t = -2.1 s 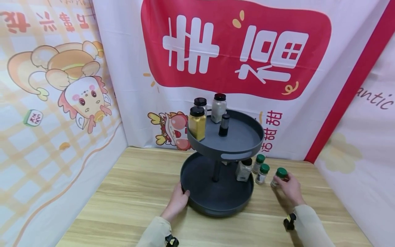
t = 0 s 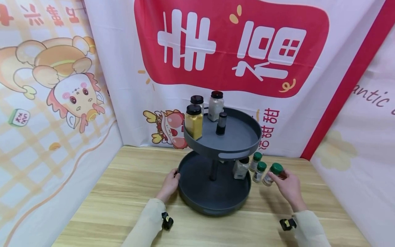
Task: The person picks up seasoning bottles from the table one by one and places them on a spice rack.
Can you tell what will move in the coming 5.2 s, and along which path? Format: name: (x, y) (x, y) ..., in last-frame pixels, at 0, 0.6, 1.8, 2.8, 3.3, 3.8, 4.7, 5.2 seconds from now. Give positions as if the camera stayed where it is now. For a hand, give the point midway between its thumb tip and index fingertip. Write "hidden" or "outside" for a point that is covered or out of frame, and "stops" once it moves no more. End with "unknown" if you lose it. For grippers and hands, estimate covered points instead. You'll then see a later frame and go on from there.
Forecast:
green-capped seasoning bottle: (273, 174) (267, 173) (250, 174) (247, 177) stops
right hand: (269, 170) (262, 170) (246, 171) (242, 173) (242, 174) (242, 176) stops

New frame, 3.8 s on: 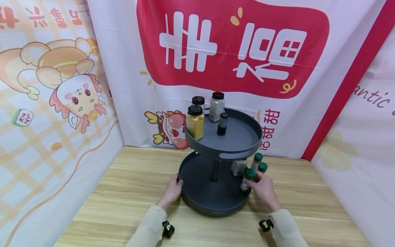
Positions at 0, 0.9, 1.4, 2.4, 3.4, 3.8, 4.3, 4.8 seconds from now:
right hand: (243, 176) (242, 178) (242, 178) (242, 178) (245, 176) (249, 179) (254, 180) (259, 180)

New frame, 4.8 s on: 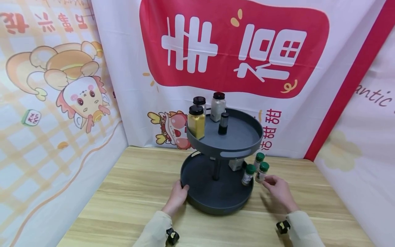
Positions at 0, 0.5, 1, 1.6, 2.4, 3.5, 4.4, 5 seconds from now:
left hand: (183, 182) (179, 172) (180, 171) (180, 173) (181, 177) (182, 179) stops
right hand: (260, 179) (264, 180) (265, 175) (263, 170) (261, 168) stops

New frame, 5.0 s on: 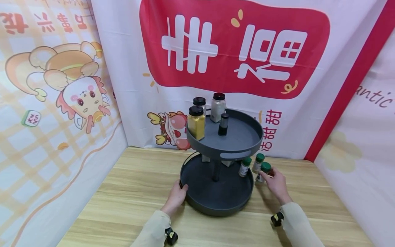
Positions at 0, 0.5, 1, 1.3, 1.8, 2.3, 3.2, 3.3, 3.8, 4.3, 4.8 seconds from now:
green-capped seasoning bottle: (263, 172) (263, 171) (261, 171) (259, 172) (255, 172) (253, 173) (250, 175) stops
left hand: (182, 181) (180, 176) (180, 173) (180, 171) (180, 172) (181, 173) (180, 175) (181, 176) stops
right hand: (260, 170) (260, 168) (257, 168) (255, 169) (252, 168) (250, 168) (247, 171) stops

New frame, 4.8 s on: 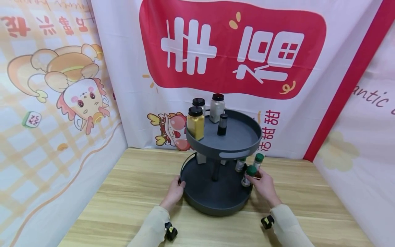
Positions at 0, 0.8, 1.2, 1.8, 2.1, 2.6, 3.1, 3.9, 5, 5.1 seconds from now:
green-capped seasoning bottle: (249, 176) (249, 176) (249, 175) (249, 175) (248, 174) (247, 172) (244, 167) stops
right hand: (244, 171) (244, 172) (244, 173) (244, 172) (244, 171) (244, 170) (250, 171) (256, 174) (260, 173) (260, 172)

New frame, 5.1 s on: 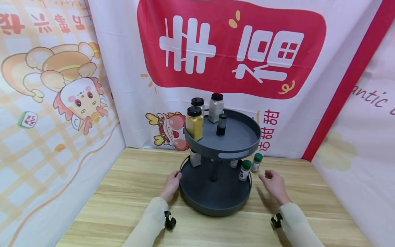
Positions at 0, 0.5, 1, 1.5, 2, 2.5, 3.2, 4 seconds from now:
left hand: (178, 172) (178, 174) (179, 177) (180, 179) (181, 180) stops
right hand: (259, 172) (258, 168) (258, 164) (257, 162) (257, 161) (255, 161) stops

